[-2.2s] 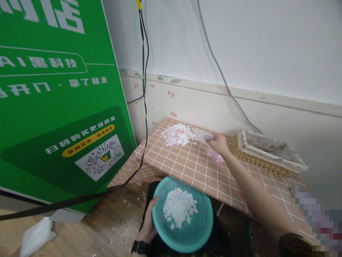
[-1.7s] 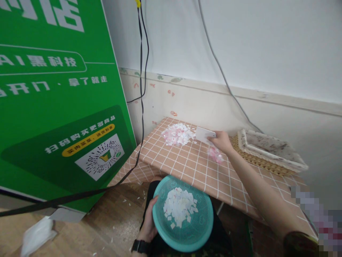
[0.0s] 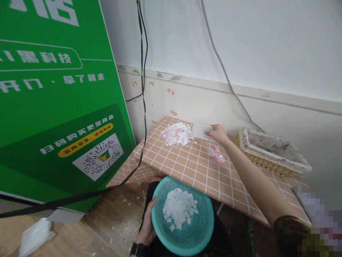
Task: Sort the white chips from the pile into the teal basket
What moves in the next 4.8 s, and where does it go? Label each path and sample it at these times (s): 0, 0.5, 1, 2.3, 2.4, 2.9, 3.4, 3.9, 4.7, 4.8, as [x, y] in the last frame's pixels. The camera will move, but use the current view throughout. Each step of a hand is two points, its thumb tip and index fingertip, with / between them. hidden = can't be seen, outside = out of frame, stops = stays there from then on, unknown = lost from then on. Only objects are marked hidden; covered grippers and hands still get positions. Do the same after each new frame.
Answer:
white plastic scraper card: [202, 132] [203, 134] [204, 136] [205, 138] [206, 139] [206, 139] [212, 143] [207, 142] [202, 141] [202, 142]
right hand: [207, 132]/[208, 133] [207, 134]/[207, 134] [208, 137]/[207, 137] [210, 139]/[212, 140] [211, 139]/[212, 140] [211, 140]/[211, 141] [218, 142]/[217, 143] [211, 144]/[212, 146] [205, 142]/[203, 141] [204, 144]/[202, 142]

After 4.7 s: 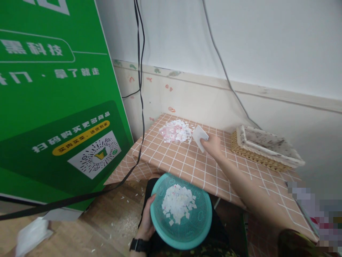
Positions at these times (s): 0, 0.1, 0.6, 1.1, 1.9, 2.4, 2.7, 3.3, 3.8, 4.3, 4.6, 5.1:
teal plastic basket: [181, 211] [181, 211] [181, 211] [181, 211] [181, 211] [181, 211] [181, 211] [177, 212] [175, 214] [175, 214] [175, 214] [174, 207]
white plastic scraper card: [200, 138] [200, 139] [197, 138] [200, 139] [196, 139] [196, 139] [202, 144] [193, 153] [197, 149] [201, 151] [200, 151] [191, 155]
small bunch of white chips: hidden hidden hidden [186, 146] [186, 146] [186, 146] [186, 146] [182, 150] [182, 154] [182, 154] [182, 154] [181, 157]
left hand: [158, 196]/[162, 196] [158, 196]/[162, 195] [158, 196]/[162, 195] [158, 197]/[162, 195] [158, 196]/[163, 196] [157, 196]/[163, 195] [158, 196]/[162, 196] [153, 195]/[156, 194] [149, 196]/[152, 195] [149, 197]/[153, 195] [148, 196]/[153, 195] [147, 191]/[152, 190]
right hand: [203, 139]/[202, 138] [202, 141]/[201, 139] [200, 141]/[197, 140] [204, 141]/[201, 140] [202, 142]/[196, 137] [202, 141]/[197, 138] [206, 147]/[202, 143] [198, 154]/[191, 150] [202, 151]/[197, 149] [206, 153]/[201, 151] [204, 154]/[199, 153] [195, 158]/[189, 155]

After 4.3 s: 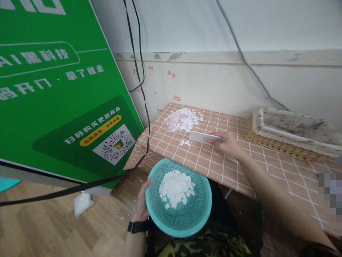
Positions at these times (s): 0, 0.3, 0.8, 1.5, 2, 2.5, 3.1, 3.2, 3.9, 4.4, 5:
teal plastic basket: [178, 198] [178, 197] [177, 191] [180, 190] [181, 192] [177, 189] [173, 185] [172, 184] [171, 187] [171, 188] [171, 194]
white plastic scraper card: [204, 138] [203, 139] [192, 144] [196, 141] [196, 146] [193, 146] [189, 141] [194, 138] [186, 157] [173, 145] [176, 137]
small bunch of white chips: [185, 143] [185, 143] [184, 146] [183, 148] [183, 153] [182, 154] [175, 153] [175, 153] hidden hidden hidden
left hand: [154, 181]/[158, 180] [153, 181]/[158, 180] [152, 177]/[156, 175] [153, 177]/[159, 176] [153, 182]/[159, 178] [150, 177]/[155, 175] [147, 170]/[153, 168] [147, 169]/[153, 166] [147, 173]/[153, 171] [147, 175]/[154, 171] [146, 180]/[152, 176]
right hand: [210, 141]/[205, 138] [207, 142]/[203, 141] [197, 146]/[192, 144] [200, 142]/[200, 138] [201, 145]/[199, 136] [197, 146]/[195, 136] [195, 145]/[194, 134] [199, 140]/[200, 130] [193, 156]/[194, 145] [185, 158]/[178, 147] [178, 148]/[173, 138]

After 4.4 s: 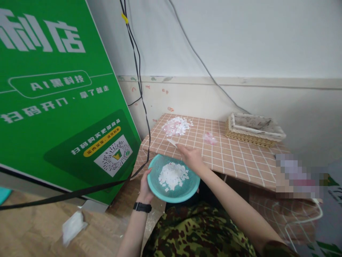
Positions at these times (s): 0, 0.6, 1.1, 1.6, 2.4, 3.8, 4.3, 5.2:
teal plastic basket: [174, 178] [174, 184] [176, 185] [178, 187] [185, 190] [186, 192] [185, 189] [185, 187]
white plastic scraper card: [173, 143] [174, 138] [190, 137] [173, 141] [199, 135] [213, 130] [204, 137] [195, 126]
left hand: [154, 170]/[158, 167] [153, 175]/[157, 172] [155, 176]/[159, 175] [157, 176]/[160, 175] [164, 177]/[167, 177] [165, 178]/[169, 178] [164, 178]/[167, 178] [163, 174]/[166, 176]
right hand: [183, 152]/[177, 145] [176, 147]/[172, 139] [195, 149]/[191, 139] [176, 150]/[171, 142] [201, 142]/[199, 134] [216, 131]/[216, 130] [209, 138]/[210, 138] [198, 125]/[202, 128]

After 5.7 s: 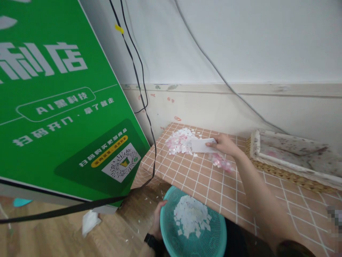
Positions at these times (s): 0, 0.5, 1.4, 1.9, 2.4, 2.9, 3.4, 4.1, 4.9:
teal plastic basket: [193, 224] [196, 225] [181, 219] stops
left hand: [168, 201]/[174, 204] [171, 203]/[173, 206] [158, 200]/[162, 197] unknown
right hand: [208, 144]/[212, 147] [206, 145]/[209, 148] [211, 143]/[216, 147] [211, 144]/[213, 147] [209, 142]/[210, 143] [204, 144]/[204, 146] [203, 146]/[203, 147] stops

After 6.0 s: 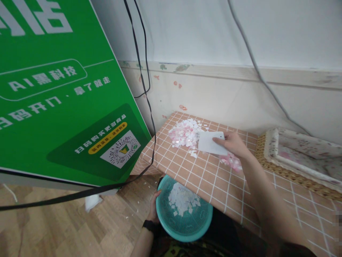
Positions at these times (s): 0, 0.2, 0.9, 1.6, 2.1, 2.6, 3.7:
teal plastic basket: [184, 209] [184, 209] [185, 209] [184, 209] [181, 214] [180, 212] [177, 212]
white plastic scraper card: [212, 143] [210, 143] [208, 147] [205, 150] [201, 162] [197, 162] [200, 170]
small bunch of white chips: [193, 153] [193, 153] [193, 153] [193, 156] [188, 162] [187, 162] [185, 171]
left hand: [162, 192]/[165, 191] [162, 192]/[165, 190] [162, 192]/[164, 192] [162, 192]/[165, 192] [159, 193]/[164, 194] [155, 192]/[160, 191] [154, 190]/[159, 191]
right hand: [214, 139]/[214, 140] [214, 139]/[213, 141] [211, 146]/[212, 149] [209, 151]/[214, 158] [207, 166]/[205, 165] [201, 166]/[196, 163] [205, 175]/[201, 173]

